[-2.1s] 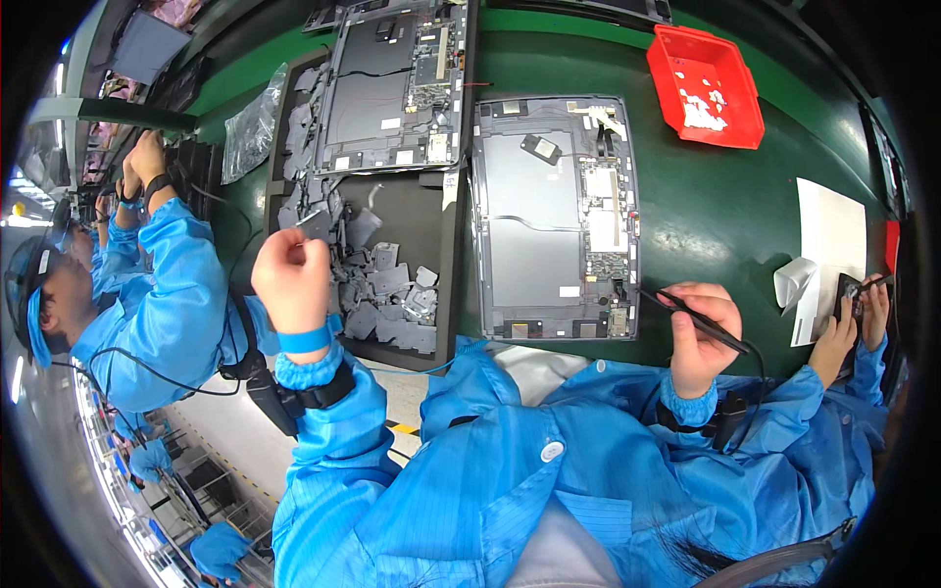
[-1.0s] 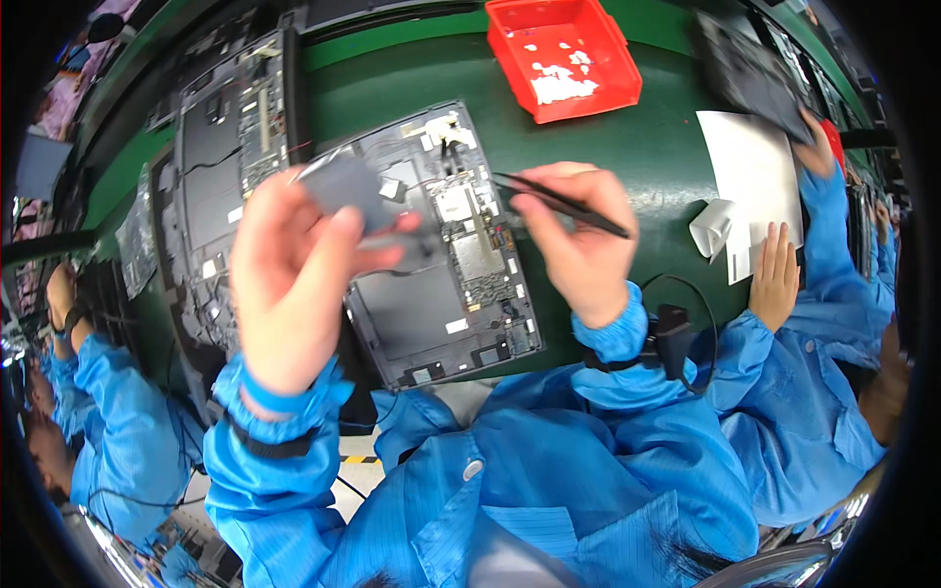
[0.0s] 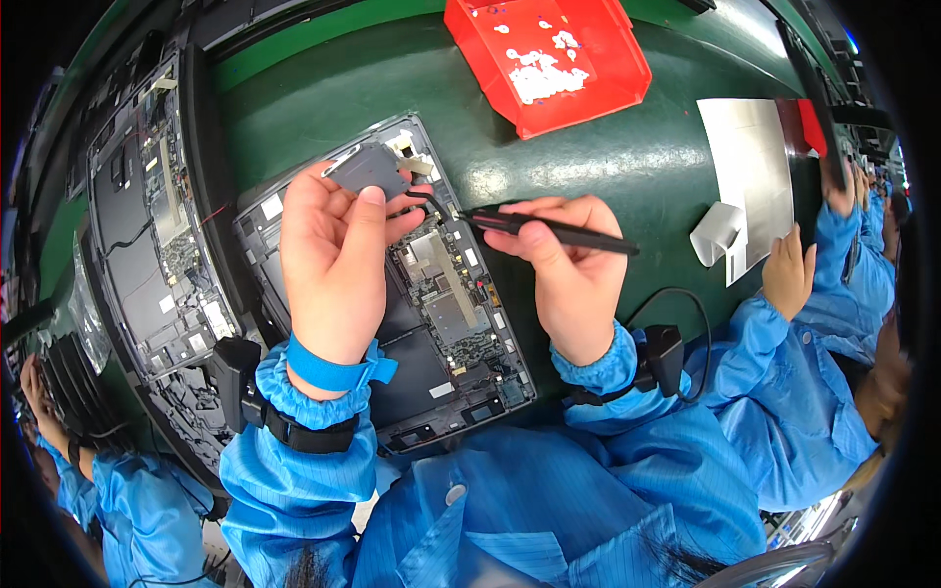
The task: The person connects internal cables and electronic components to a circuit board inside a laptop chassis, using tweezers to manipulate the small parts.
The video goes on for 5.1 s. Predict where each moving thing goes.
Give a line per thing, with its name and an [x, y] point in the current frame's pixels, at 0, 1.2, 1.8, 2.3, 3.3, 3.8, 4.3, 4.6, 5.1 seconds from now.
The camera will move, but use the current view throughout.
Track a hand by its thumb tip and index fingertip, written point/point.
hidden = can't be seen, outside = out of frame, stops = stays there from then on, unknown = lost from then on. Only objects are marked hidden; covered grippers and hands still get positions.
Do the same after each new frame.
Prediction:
black tweezers: [551, 231] [547, 240] [542, 256] [526, 274] [522, 301] [705, 310] hidden hidden hidden
open grey laptop chassis: [404, 294] [404, 294] [404, 294] [404, 294] [397, 298] [339, 400] [52, 358] [56, 354] [65, 286]
open grey laptop chassis: hidden hidden hidden hidden [78, 81] [78, 81] [163, 48] [155, 50] hidden
small grey module with ribbon cable: [368, 171] [389, 178] [387, 171] [384, 170] [393, 159] hidden hidden hidden hidden
left hand: [375, 187]/[358, 154] [394, 201]/[357, 163] [386, 196]/[385, 163] [418, 220]/[396, 189] [363, 386]/[300, 350] [278, 481]/[262, 416] [106, 440]/[101, 423] [108, 430]/[99, 408] [130, 371]/[113, 323]
right hand: [518, 230]/[534, 216] [508, 224]/[522, 233] [496, 240]/[511, 244] [478, 253]/[504, 257] [493, 337]/[499, 313] [620, 344]/[581, 317] [216, 33]/[247, 26] [212, 31]/[230, 25] outside

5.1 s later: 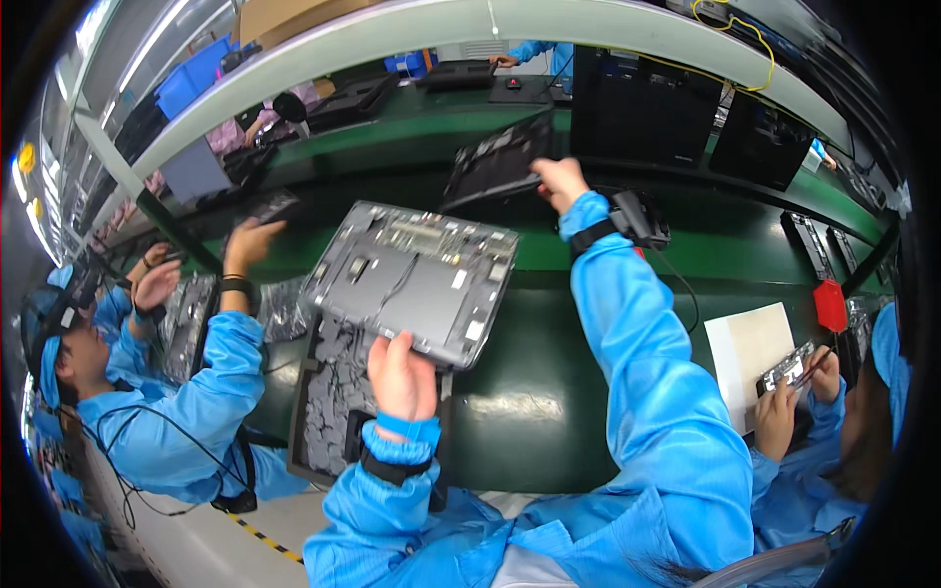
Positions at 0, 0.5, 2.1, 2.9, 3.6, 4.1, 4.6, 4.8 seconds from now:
black tweezers: hidden hidden hidden hidden [540, 474] [520, 461] [605, 431] [583, 429]
open grey laptop chassis: [412, 279] [470, 196] [440, 202] stops
open grey laptop chassis: [500, 159] [648, 149] [397, 318] [410, 290] stops
open grey laptop chassis: [630, 219] [630, 219] [568, 215] [598, 195] [540, 393] [527, 375] stops
left hand: [403, 333]/[404, 313] [480, 211]/[483, 217] [354, 319]/[344, 304] [380, 318]/[371, 279] [477, 411]/[470, 388] [407, 346]/[410, 347] [549, 418]/[556, 408] [550, 422]/[555, 415]
right hand: [529, 164]/[536, 169] [673, 181]/[688, 173] [611, 226]/[622, 232] [638, 241]/[631, 237] [516, 463]/[537, 442] [506, 464]/[493, 470] [586, 424]/[588, 418] [574, 429]/[577, 421]

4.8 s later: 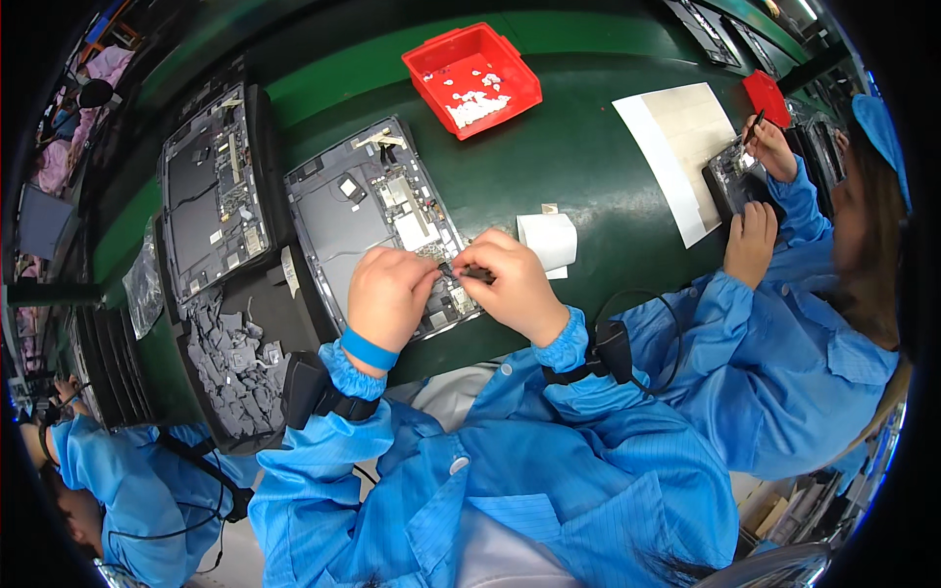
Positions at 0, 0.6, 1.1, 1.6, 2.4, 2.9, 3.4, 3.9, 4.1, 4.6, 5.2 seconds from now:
black tweezers: [475, 273] [455, 306] [532, 165] [551, 136] [499, 276] [498, 286] [496, 294] [510, 300] [509, 303] [492, 307] [503, 296]
left hand: [430, 277]/[432, 266] [437, 285]/[437, 275] [441, 284]/[439, 276] [432, 285]/[433, 277] [424, 290]/[429, 278] [429, 305]/[438, 288] [450, 325]/[451, 307] [451, 323]/[453, 303] [442, 329]/[442, 310] [257, 359]/[271, 322] [305, 380]/[295, 349]
right hand: [463, 277]/[463, 266] [455, 294]/[460, 284] [512, 175]/[518, 172] [520, 121]/[525, 141] [471, 288]/[475, 273] [470, 292]/[478, 276] [466, 295]/[472, 278] [476, 299]/[487, 282] [477, 301]/[490, 287] [469, 301]/[475, 293] [479, 295]/[490, 286]

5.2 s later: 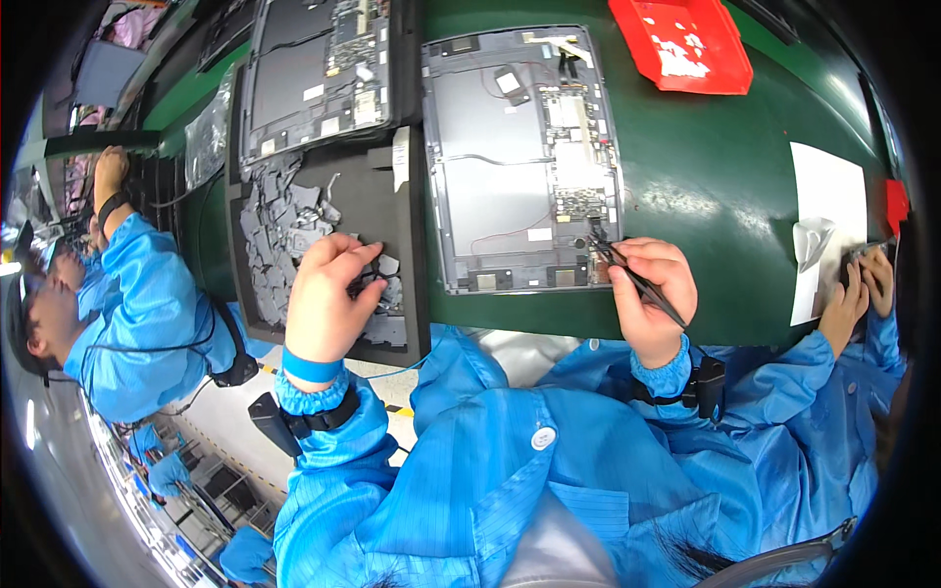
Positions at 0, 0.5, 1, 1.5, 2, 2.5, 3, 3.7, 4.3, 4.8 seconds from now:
black tweezers: [640, 282] [640, 276] [586, 273] [705, 143] [623, 151] [652, 132] [656, 131] [657, 132] [654, 139] [646, 150]
small grey module with ribbon cable: hidden [315, 254] [490, 290] [536, 41] [530, 38] [534, 43] [537, 44] [551, 46] stops
left hand: [374, 286]/[374, 248] [324, 247]/[322, 242] [495, 244]/[510, 245] [525, 41]/[526, 38] [532, 52]/[532, 39] [536, 56]/[527, 41] [537, 57]/[533, 44] [555, 66]/[543, 46] [552, 68]/[537, 43] [555, 100]/[527, 27]
right hand: [613, 268]/[632, 266] [613, 266]/[634, 261] [515, 294]/[523, 269] [678, 122]/[658, 119] [595, 140]/[612, 120] [639, 122]/[640, 117] [635, 121]/[640, 114] [639, 116]/[648, 117] [629, 124]/[642, 120] [613, 132]/[627, 126]

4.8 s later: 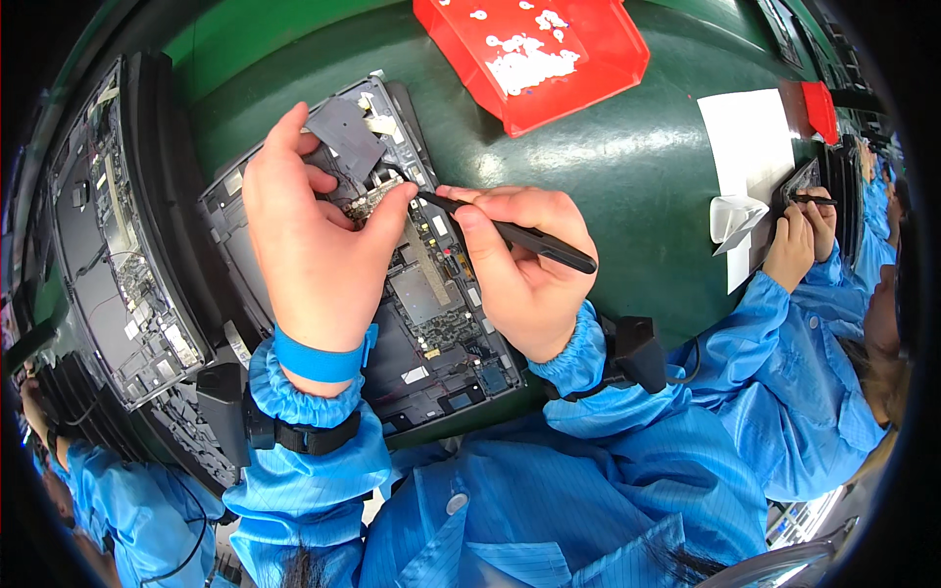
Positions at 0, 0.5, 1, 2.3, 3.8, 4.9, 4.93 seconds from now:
black tweezers: [515, 234] [524, 303] [597, 287] hidden hidden hidden hidden
open grey laptop chassis: [379, 272] [367, 255] [391, 243] outside outside hidden hidden
open grey laptop chassis: hidden outside outside outside outside [388, 310] [411, 331]
left hand: [379, 188]/[306, 109] [355, 322]/[275, 252] [326, 397]/[314, 348] outside outside [319, 452]/[233, 361] [320, 453]/[249, 367]
right hand: [463, 221]/[480, 209] [510, 304]/[511, 288] [554, 313]/[535, 282] outside outside [546, 459]/[561, 403] [566, 447]/[579, 395]

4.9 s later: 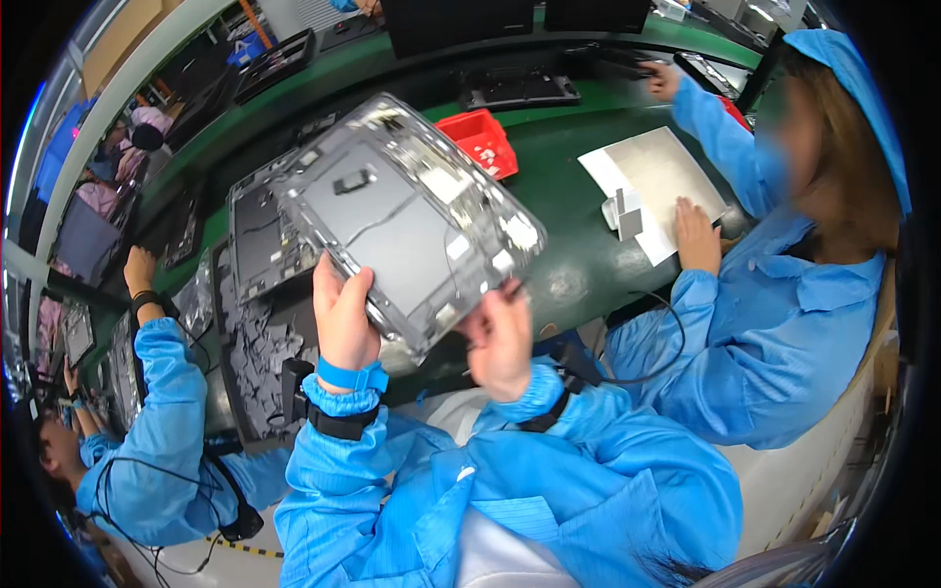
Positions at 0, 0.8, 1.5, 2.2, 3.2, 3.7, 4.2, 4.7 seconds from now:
black tweezers: hidden [482, 309] [482, 299] [483, 299] [489, 144] [501, 297] [500, 302] [496, 315]
open grey laptop chassis: [412, 220] [411, 267] [403, 269] stops
left hand: [368, 267]/[355, 234] [419, 348]/[388, 300] [458, 302]/[457, 296] [463, 304]/[465, 297] [450, 314]/[452, 303] [441, 316]/[443, 307] [444, 325]/[449, 313] [456, 338]/[458, 320]
right hand: [487, 288]/[491, 267] [471, 324]/[486, 293] [473, 302]/[474, 295] [474, 302]/[471, 296] [477, 146]/[484, 157] [479, 313]/[486, 293] [472, 312]/[478, 299] [470, 316]/[477, 304]

